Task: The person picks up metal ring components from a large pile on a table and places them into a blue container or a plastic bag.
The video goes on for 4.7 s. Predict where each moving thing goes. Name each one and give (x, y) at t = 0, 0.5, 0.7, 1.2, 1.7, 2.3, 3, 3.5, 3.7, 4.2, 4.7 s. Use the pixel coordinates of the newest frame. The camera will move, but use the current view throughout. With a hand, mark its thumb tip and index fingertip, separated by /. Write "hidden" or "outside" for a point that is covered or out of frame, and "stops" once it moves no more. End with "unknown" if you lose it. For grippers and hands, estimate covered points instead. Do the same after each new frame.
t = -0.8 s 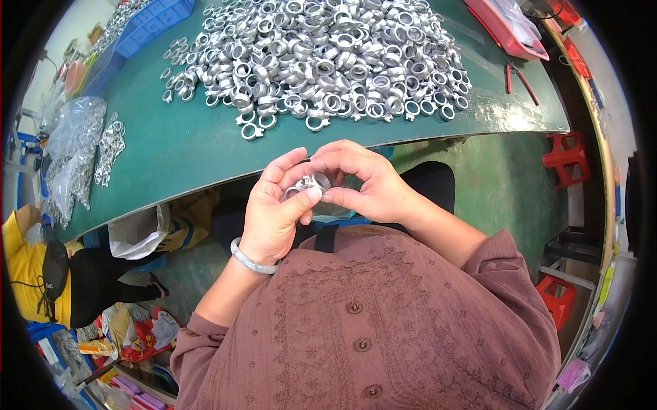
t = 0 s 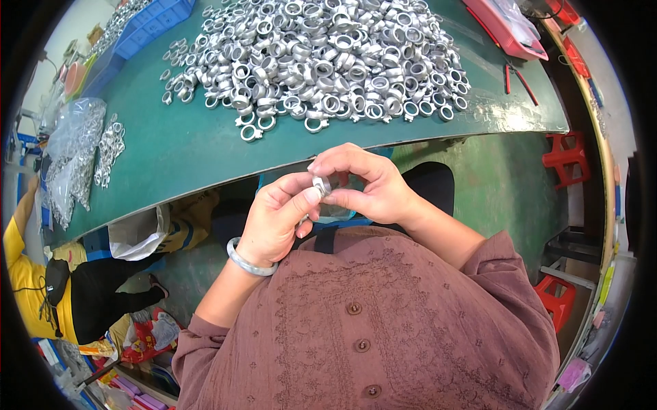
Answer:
silver metal ring: hidden hidden hidden (302, 187) (319, 180) (316, 182) (321, 184) (330, 185) (328, 187) (331, 183) hidden
left hand: (314, 188)/(323, 178) (320, 202)/(320, 165) (295, 180)/(302, 163) (271, 166)/(306, 154) (286, 169)/(318, 159) (294, 173)/(323, 178) (326, 201)/(307, 160) (313, 190)/(304, 153) (321, 198)/(324, 179) (269, 168)/(300, 159) (254, 157)/(303, 135)
right hand: (330, 198)/(321, 174) (334, 199)/(316, 158) (331, 189)/(322, 165) (329, 195)/(313, 170) (328, 193)/(319, 174) (329, 193)/(319, 172) (332, 202)/(314, 165) (337, 197)/(322, 171) (334, 193)/(325, 176) (340, 188)/(335, 171) (309, 211)/(306, 184)

